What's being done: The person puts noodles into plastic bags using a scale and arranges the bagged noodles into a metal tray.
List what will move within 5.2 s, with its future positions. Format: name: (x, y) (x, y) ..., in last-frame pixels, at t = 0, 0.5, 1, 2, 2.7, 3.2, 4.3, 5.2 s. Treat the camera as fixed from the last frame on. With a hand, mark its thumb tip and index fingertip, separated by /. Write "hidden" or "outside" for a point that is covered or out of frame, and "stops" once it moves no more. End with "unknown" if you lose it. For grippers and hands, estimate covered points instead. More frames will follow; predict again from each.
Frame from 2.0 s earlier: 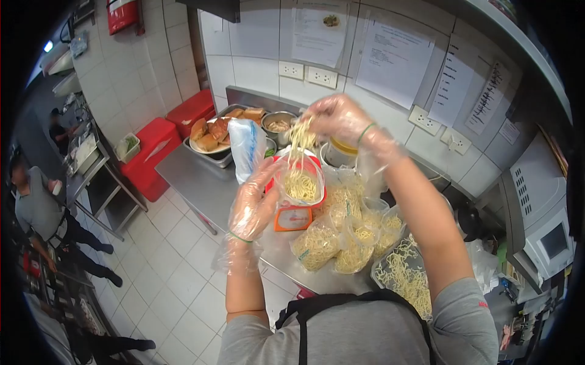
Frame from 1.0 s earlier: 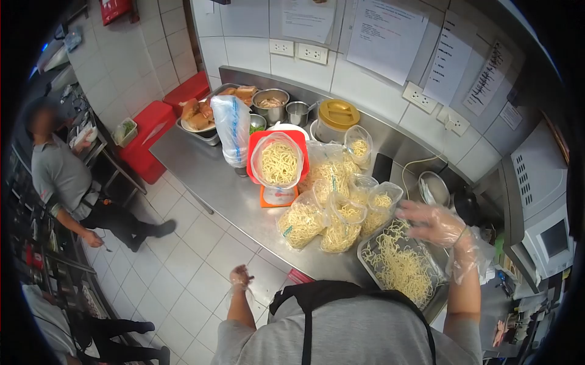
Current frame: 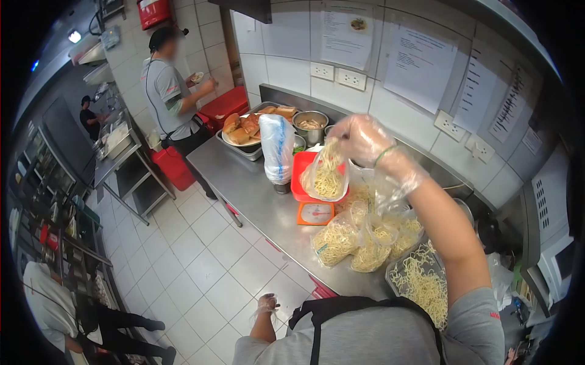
clear plastic bag of noodles: (327, 180) (327, 180) (327, 180) (322, 180) (418, 151) (400, 204) stops
clear plastic bag of noodles: hidden hidden hidden hidden hidden hidden (274, 132) (411, 186)
handful of yellow noodles: (332, 153) (471, 134) hidden hidden hidden hidden hidden hidden
left hand: (274, 300)/(274, 294) (273, 312)/(272, 306) (287, 300)/(288, 300) (319, 188)/(322, 172) (428, 118)/(434, 103) (395, 185)/(404, 187) (291, 121)/(286, 117) (381, 135)/(381, 130)
right hand: (338, 144)/(334, 138) (479, 131)/(473, 123) (450, 286)/(450, 267) (436, 289)/(439, 272) (425, 210)/(424, 207) (389, 238)/(394, 221) (447, 279)/(449, 275) (429, 288)/(435, 280)

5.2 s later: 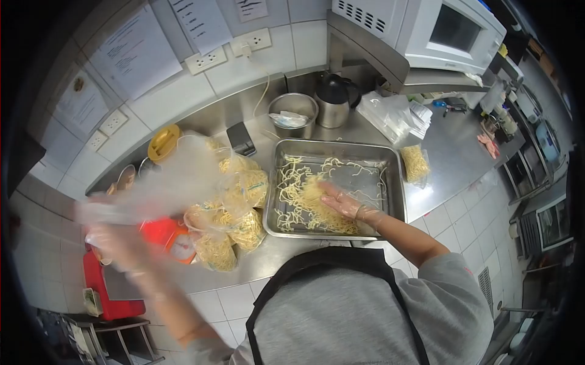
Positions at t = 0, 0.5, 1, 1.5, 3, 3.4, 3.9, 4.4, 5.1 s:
clear plastic bag of noodles: (165, 187) (292, 241) (295, 237) (295, 233) (292, 228) (305, 153) (293, 153) (289, 155) (315, 156)
heap of loose yellow noodles: (309, 199) (300, 197) (294, 209) (296, 217) (296, 202) (296, 202) (296, 202) (280, 217) (310, 204)
left hand: (91, 213)/(97, 197) (245, 204)/(259, 202) (244, 208)/(255, 200) (246, 208)/(254, 202) (241, 197)/(252, 193) (261, 140)/(263, 137) (276, 167)/(277, 147) (274, 166)/(268, 146) (291, 171)/(306, 149)
right hand: (323, 196)/(325, 181) (316, 198)/(316, 185) (292, 197)/(284, 192) (292, 208)/(289, 207) (324, 201)/(310, 161) (325, 151)/(325, 137) (313, 190)/(315, 160) (289, 226)/(274, 211) (309, 203)/(299, 194)

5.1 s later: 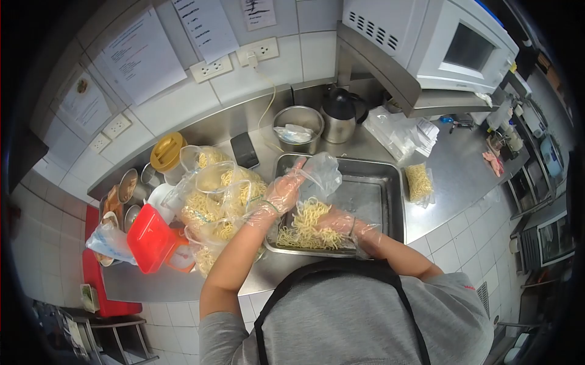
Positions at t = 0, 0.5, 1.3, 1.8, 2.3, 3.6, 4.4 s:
clear plastic bag of noodles: (318, 175) (320, 180) (293, 168) (290, 182) (288, 182) (314, 191) (304, 188)
heap of loose yellow noodles: (311, 224) (321, 183) (292, 171) (288, 183) (285, 183) (314, 196) hidden
small clump of yellow noodles: hidden (320, 243) (320, 243) (278, 235) (274, 237) (350, 201) hidden
left hand: (294, 189)/(310, 167) (325, 205)/(332, 181) (283, 177)/(277, 148) (277, 192)/(268, 167) (274, 192)/(267, 168) (307, 207)/(307, 172) (292, 189)/(288, 158)
right hand: (310, 223)/(301, 212) (313, 184)/(309, 183) (348, 193)/(338, 171) (297, 228)/(286, 216) (278, 249)/(271, 240) (334, 170)/(332, 178) (346, 162)/(338, 164)

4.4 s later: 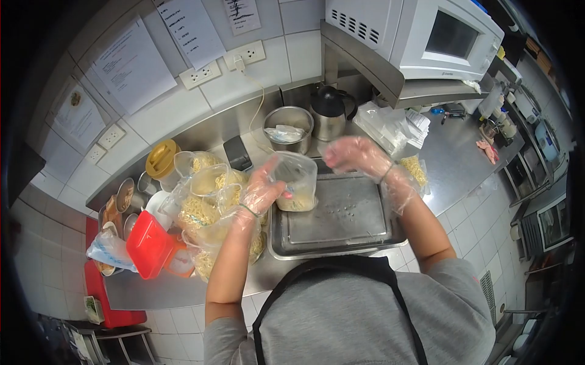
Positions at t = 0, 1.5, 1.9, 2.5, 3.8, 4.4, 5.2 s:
clear plastic bag of noodles: (295, 185) (297, 193) (351, 188) (444, 153) (418, 140) (160, 204) (144, 249)
left hand: (283, 187)/(279, 157) (283, 218)/(279, 186) (297, 180)/(297, 151) (271, 221)/(273, 202) (270, 226)/(274, 211) (249, 263)/(247, 250) (232, 293)/(228, 283)
right hand: (335, 156)/(328, 160) (298, 220)/(296, 212) (371, 160)/(369, 154) (446, 144)/(444, 141) (427, 138)/(426, 132) (155, 176)/(154, 178) (156, 220)/(142, 197)

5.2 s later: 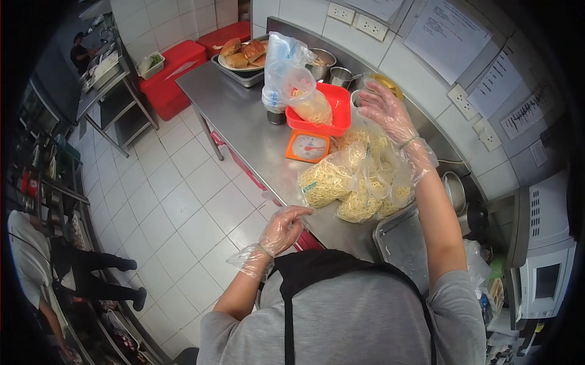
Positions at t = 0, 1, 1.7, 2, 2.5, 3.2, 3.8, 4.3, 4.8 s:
clear plastic bag of noodles: (308, 100) (360, 78) (464, 326) (452, 327) stops
clear plastic bag of noodles: (397, 187) (397, 187) (397, 187) (397, 187) (395, 187) (458, 256) (423, 254) (422, 262) (429, 272)
left hand: (299, 222)/(310, 213) (319, 217)/(333, 209) (401, 246)/(416, 249) (393, 245)/(412, 245) (379, 179)/(393, 183) (472, 231)/(473, 226) (452, 249)/(460, 234) (425, 248)/(420, 245) (420, 253)/(420, 248)
right hand: (361, 109)/(367, 84) (393, 73)/(387, 72) (477, 327)/(481, 321) (464, 269)/(478, 256) (396, 203)/(394, 197) (484, 256)/(486, 254) (433, 252)/(436, 247) (433, 262)/(428, 264) (443, 271)/(442, 263)

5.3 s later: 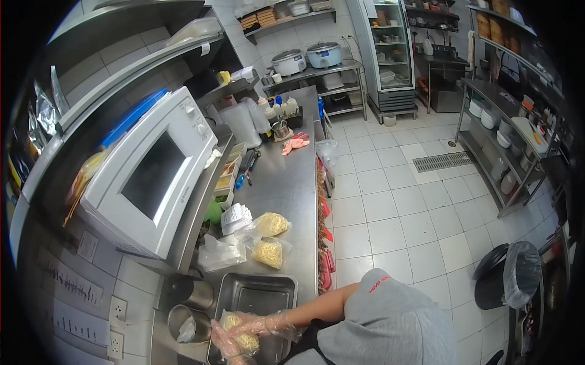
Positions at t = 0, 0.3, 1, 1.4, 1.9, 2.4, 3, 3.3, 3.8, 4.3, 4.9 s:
clear plastic bag of noodles: outside outside outside outside outside outside outside (224, 350) (238, 332) (234, 325) (259, 318)
clear plastic bag of noodles: (239, 332) (235, 333) (236, 351) (238, 348) (225, 355) stops
left hand: (213, 321)/(216, 321) (220, 331)/(201, 329) (221, 335)/(199, 336) (263, 348)/(230, 344) outside outside outside (195, 362)/(198, 357) (211, 336)/(210, 334) (223, 330)/(221, 324) (258, 329)/(240, 318)
right hand: (228, 335)/(221, 322) (231, 344)/(214, 325) (224, 341)/(220, 322) (233, 341)/(233, 348) (222, 356)/(224, 353) (210, 357)/(199, 347) outside (212, 342)/(209, 339) (249, 331)/(228, 315) (230, 318)/(227, 317) (259, 313)/(262, 308)

